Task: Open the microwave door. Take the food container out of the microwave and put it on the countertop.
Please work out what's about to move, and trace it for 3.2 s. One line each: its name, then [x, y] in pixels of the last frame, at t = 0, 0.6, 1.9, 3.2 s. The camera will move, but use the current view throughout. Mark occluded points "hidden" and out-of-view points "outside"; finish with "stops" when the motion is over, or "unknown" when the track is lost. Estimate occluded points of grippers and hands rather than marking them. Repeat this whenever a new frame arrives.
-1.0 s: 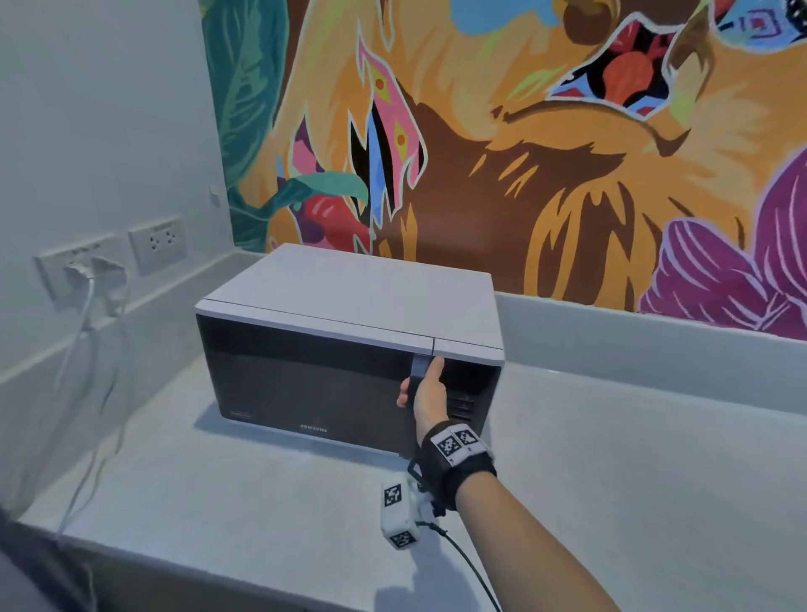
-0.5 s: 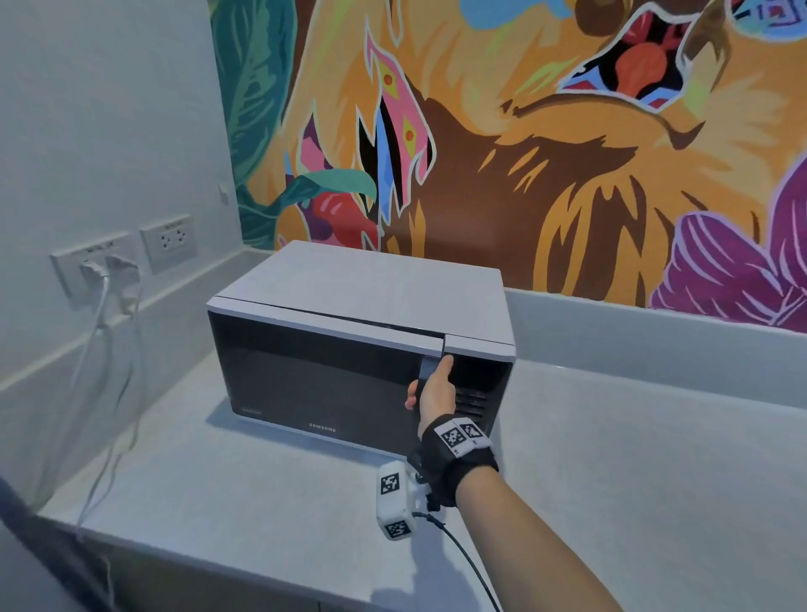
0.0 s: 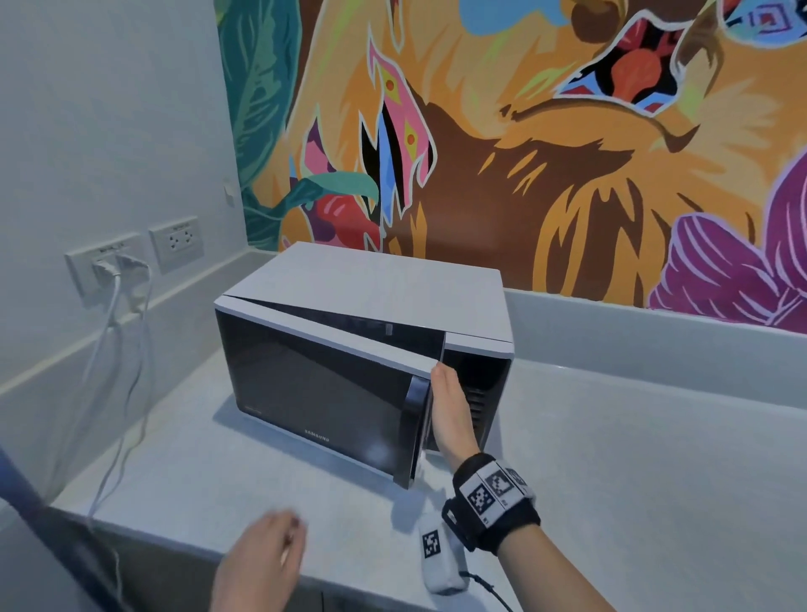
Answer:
black glass microwave door: hidden [238, 402] [181, 414] [181, 414]
round plastic food container: hidden [354, 363] [345, 363] [572, 492]

